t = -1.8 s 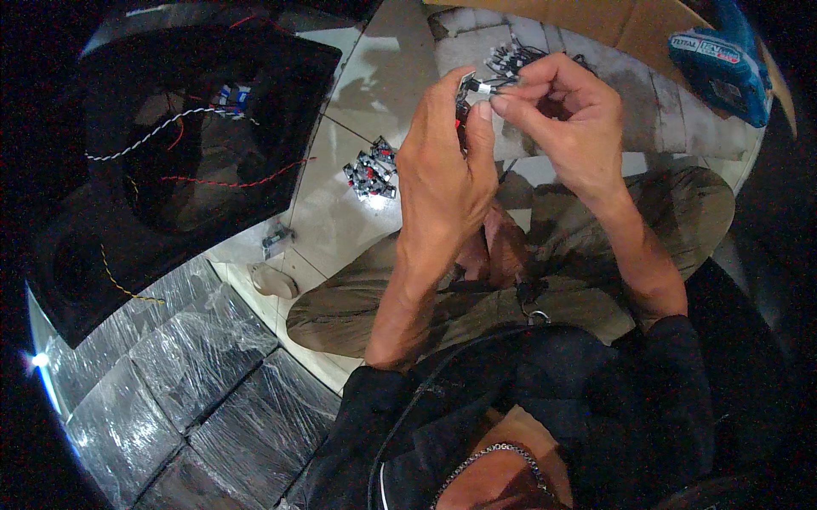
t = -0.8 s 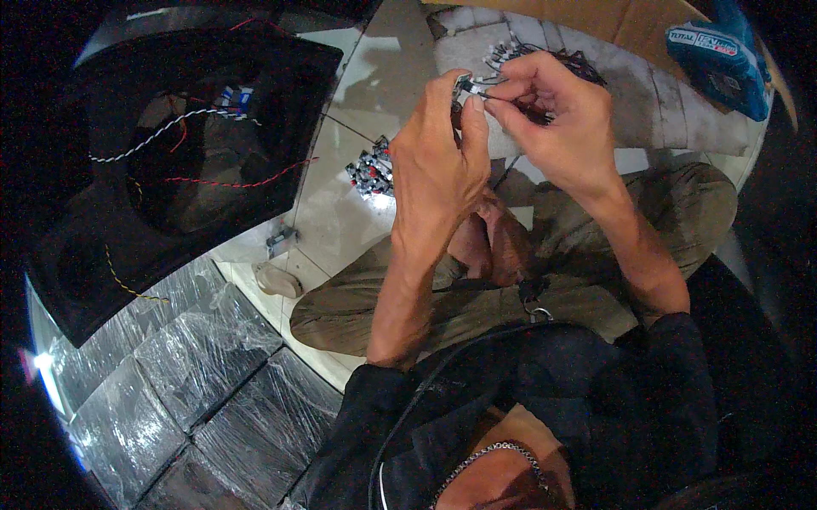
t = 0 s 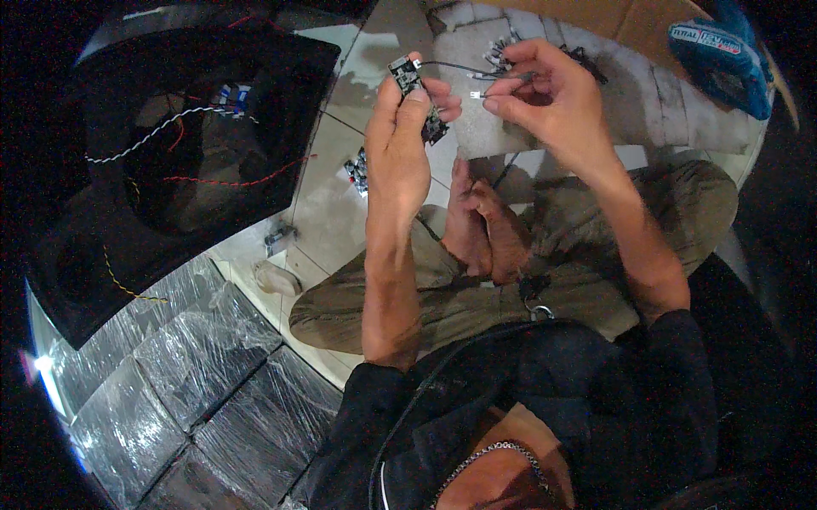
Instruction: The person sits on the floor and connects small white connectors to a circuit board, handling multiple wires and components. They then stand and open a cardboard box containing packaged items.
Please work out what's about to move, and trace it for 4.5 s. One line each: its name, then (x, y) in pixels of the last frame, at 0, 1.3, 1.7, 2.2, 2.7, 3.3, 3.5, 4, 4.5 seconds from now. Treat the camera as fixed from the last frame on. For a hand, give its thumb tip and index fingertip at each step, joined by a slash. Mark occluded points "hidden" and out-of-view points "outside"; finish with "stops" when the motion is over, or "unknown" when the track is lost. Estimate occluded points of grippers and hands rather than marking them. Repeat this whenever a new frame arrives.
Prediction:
small circuit board with red part: (419, 98) (435, 87) (432, 90) hidden hidden hidden hidden hidden hidden
small circuit board with red part: hidden hidden hidden hidden (389, 155) (377, 125) (434, 97) (513, 117) (435, 112)
black wire with white connector: (470, 70) (490, 72) (487, 83) hidden hidden hidden hidden hidden hidden
black wire with white connector: (511, 93) (507, 119) (505, 124) hidden hidden hidden hidden hidden hidden
black wire with white connector: hidden hidden hidden hidden hidden (520, 53) (522, 42) (545, 44) (510, 101)
left hand: (418, 87)/(422, 65) (469, 120)/(440, 60) (469, 123)/(438, 63) outside (393, 166)/(395, 147) (394, 115)/(389, 116) (465, 98)/(453, 93) (527, 123)/(514, 105) (478, 111)/(463, 104)
right hand: (492, 97)/(500, 58) (482, 116)/(484, 105) (485, 119)/(477, 76) (512, 69)/(520, 45) (529, 79)/(521, 70) (528, 56)/(524, 48) (529, 51)/(529, 41) (549, 48)/(548, 28) (496, 105)/(495, 66)

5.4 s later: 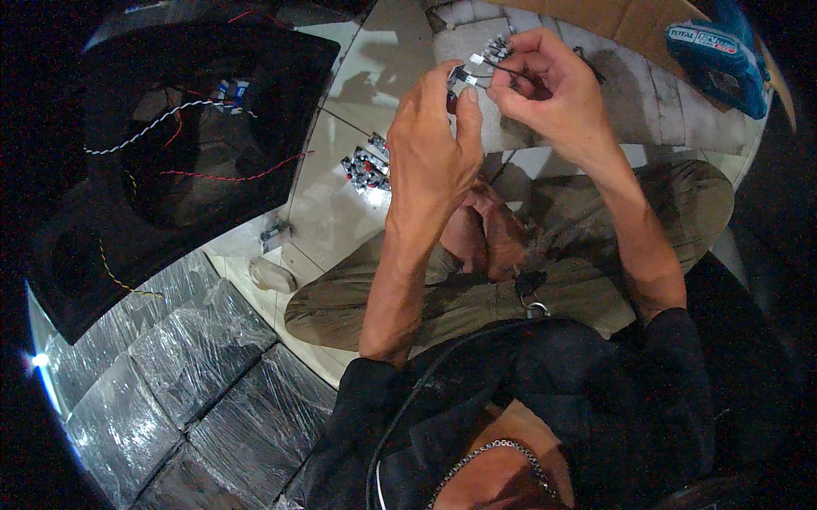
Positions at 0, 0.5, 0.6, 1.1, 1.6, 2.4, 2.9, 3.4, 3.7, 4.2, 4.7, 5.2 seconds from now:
small circuit board with red part: (456, 87) (463, 83) (464, 83) (442, 88) (417, 85) (429, 80) (431, 82) (433, 89) (393, 40) hidden hidden hidden
black wire with white connector: (494, 87) (491, 92) (491, 92) (476, 89) (452, 23) (484, 33) (486, 35) (489, 39) hidden hidden hidden hidden
black wire with white connector: (513, 73) (508, 75) (509, 75) (509, 70) (489, 94) (491, 108) (500, 106) (500, 111) (479, 72) hidden hidden hidden
left hand: (469, 90)/(456, 65) (471, 99)/(457, 79) (471, 100)/(457, 82) (452, 98)/(442, 85) (433, 90)/(434, 75) (444, 110)/(442, 67) (460, 114)/(443, 71) (460, 115)/(431, 57) (442, 63)/(422, 36) outside (384, 170)/(365, 166) (393, 153)/(369, 133)
right hand: (494, 85)/(503, 51) (494, 95)/(503, 53) (493, 96)/(502, 55) (492, 88)/(497, 61) (485, 94)/(480, 77) (489, 115)/(468, 85) (487, 110)/(474, 80) (484, 111)/(473, 80) (498, 87)/(502, 44) (532, 61)/(535, 44) (526, 77)/(518, 66) (530, 49)/(529, 36)

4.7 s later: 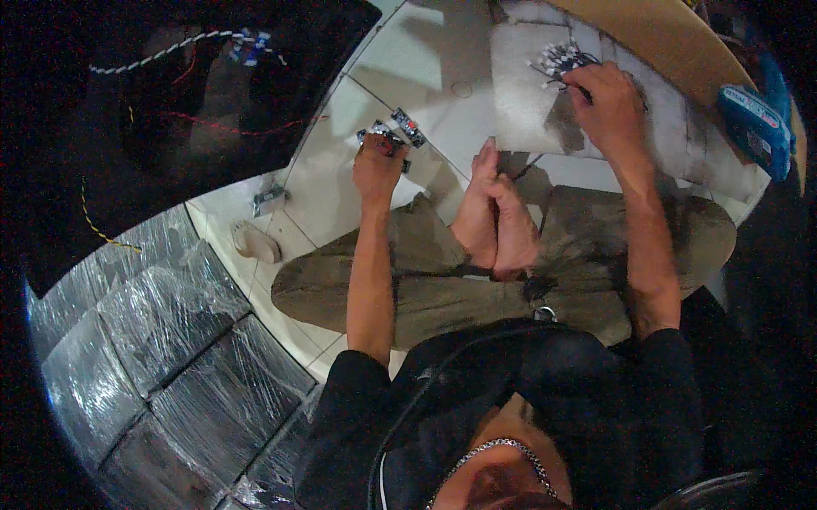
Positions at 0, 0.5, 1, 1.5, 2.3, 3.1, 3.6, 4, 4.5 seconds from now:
small circuit board with red part: hidden (404, 123) (423, 97) (492, 105) (519, 84) (535, 88) (518, 112) (516, 114) (477, 84)
black wire with white connector: hidden (585, 57) (604, 54) (564, 93) (569, 91) (562, 99) (567, 103) (562, 106) (527, 36)
black wire with white connector: hidden hidden hidden hidden (581, 80) (576, 82) (575, 84) (569, 82) (552, 91)
left hand: (401, 147)/(382, 140) (414, 132)/(394, 106) (420, 88)/(421, 78) (497, 93)/(510, 84) (533, 90)/(531, 65) (532, 91)/(524, 67) (532, 98)/(528, 77) (530, 100)/(526, 85) (475, 72)/(448, 39)
right hand: (576, 88)/(571, 76) (591, 65)/(593, 53) (605, 65)/(612, 39) (569, 96)/(556, 81) (557, 90)/(572, 52) (554, 97)/(580, 59) (557, 100)/(576, 56) (555, 97)/(566, 59) (547, 100)/(542, 87)

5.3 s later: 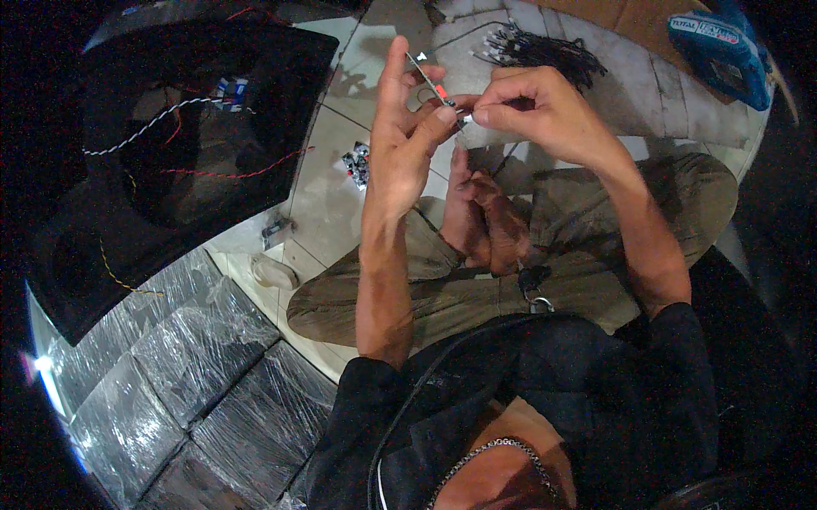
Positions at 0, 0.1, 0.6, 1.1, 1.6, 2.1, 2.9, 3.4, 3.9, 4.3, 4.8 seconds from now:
small circuit board with red part: (435, 88) (436, 88) (437, 88) (405, 2) hidden hidden hidden hidden hidden hidden hidden
small circuit board with red part: hidden hidden hidden hidden hidden (375, 147) (407, 82) (405, 91) (412, 91) (427, 80) (412, 96)
black wire with white connector: hidden hidden hidden hidden hidden (523, 52) (478, 66) (481, 79) stops
black wire with white connector: hidden hidden hidden hidden hidden hidden (469, 68) (462, 86) (468, 89) (466, 94) hidden
left hand: (453, 108)/(396, 43) (456, 112)/(399, 43) (460, 113)/(402, 47) (428, 14)/outside (370, 96)/(364, 94) (381, 146)/(360, 140) (419, 81)/(408, 53) (433, 95)/(413, 56) (440, 85)/(417, 58) (439, 88)/(425, 69) (428, 83)/(416, 69)
right hand: (480, 119)/(477, 114) (481, 120)/(479, 117) (476, 121)/(473, 121) (525, 48)/(491, 51) (525, 72)/(515, 56) (528, 54)/(523, 42) (501, 82)/(504, 62) (509, 93)/(501, 74) (505, 98)/(494, 70) (504, 104)/(490, 76) (505, 94)/(495, 76)

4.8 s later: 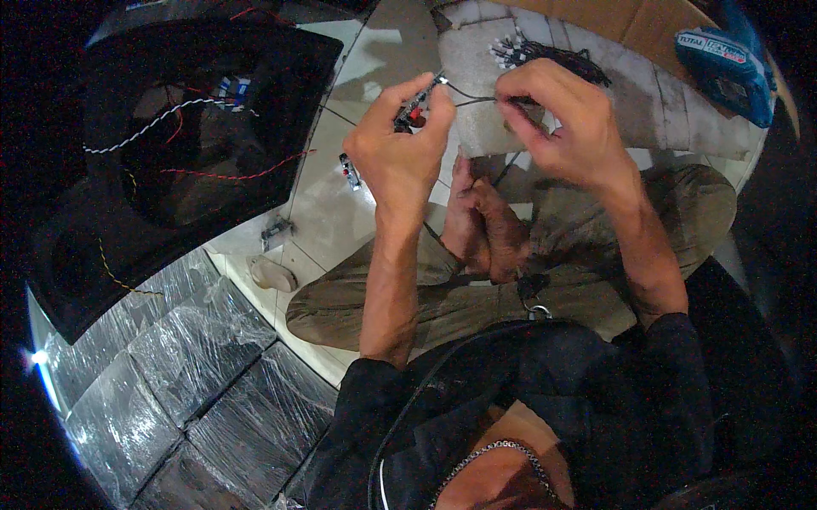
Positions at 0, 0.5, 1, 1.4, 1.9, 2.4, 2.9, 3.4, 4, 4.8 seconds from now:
small circuit board with red part: (417, 106) (415, 94) (327, 144) (305, 167) (302, 154) (397, 100) (400, 100) (407, 101) hidden hidden
black wire with white connector: (485, 98) (394, 91) (330, 93) (315, 94) (288, 97) (410, 33) (427, 36) (439, 36) hidden hidden
black wire with white connector: hidden hidden hidden (397, 146) (432, 170) (470, 136) (469, 137) (468, 137) hidden hidden
left hand: (433, 94)/(421, 79) (395, 88)/(411, 66) (316, 154)/(315, 126) (296, 182)/(293, 154) (306, 169)/(280, 133) (411, 128)/(369, 75) (416, 131)/(377, 78) (431, 132)/(386, 83) outside (373, 168)/(358, 170)
right hand: (510, 107)/(501, 90) (510, 75)/(517, 53) (413, 153)/(405, 146) (420, 153)/(417, 146) (394, 160)/(376, 154) (452, 131)/(440, 103) (450, 133)/(443, 105) (446, 139)/(441, 111) (538, 32)/(513, 44) (535, 70)/(522, 58)

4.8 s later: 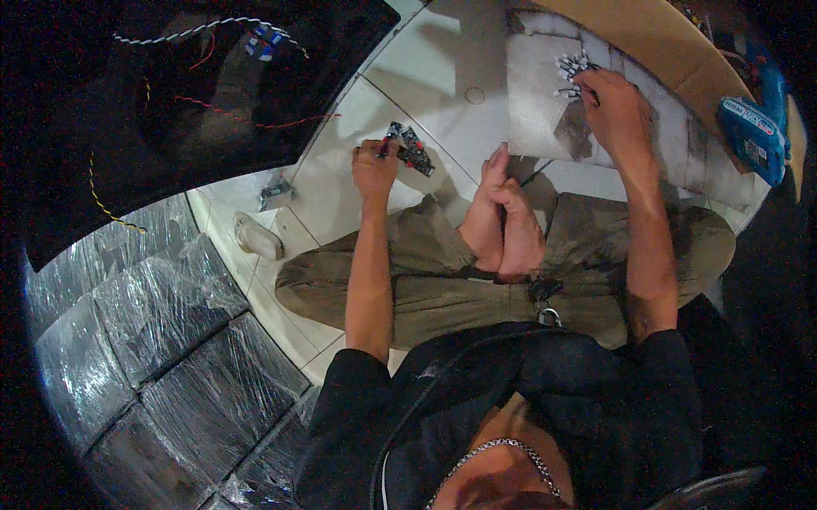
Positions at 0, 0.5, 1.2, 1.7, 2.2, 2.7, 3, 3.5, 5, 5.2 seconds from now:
small circuit board with red part: (384, 147) (386, 121) (488, 81) (530, 67) (537, 60) (543, 65) (548, 67) (550, 71) (505, 57) (507, 58)
black wire with white connector: hidden hidden (596, 83) (610, 75) (598, 100) (586, 83) (585, 83) (582, 83) (524, 27) (534, 26)
black wire with white connector: hidden hidden hidden (623, 66) (603, 66) (600, 67) (598, 69) (602, 73) (572, 115) (567, 105)
left hand: (395, 146)/(380, 145) (389, 132)/(380, 132) (490, 97)/(481, 76) (539, 75)/(540, 53) (549, 69)/(544, 45) (552, 76)/(545, 52) (557, 77)/(550, 50) (561, 80)/(552, 51) (495, 54)/(508, 34) (500, 51)/(519, 33)
right hand: (588, 90)/(579, 77) (590, 87)/(584, 70) (573, 75)/(575, 64) (608, 57)/(614, 48) (586, 61)/(590, 51) (576, 64)/(579, 50) (573, 63)/(580, 52) (576, 60)/(578, 54) (563, 85)/(556, 62) (547, 96)/(551, 70)

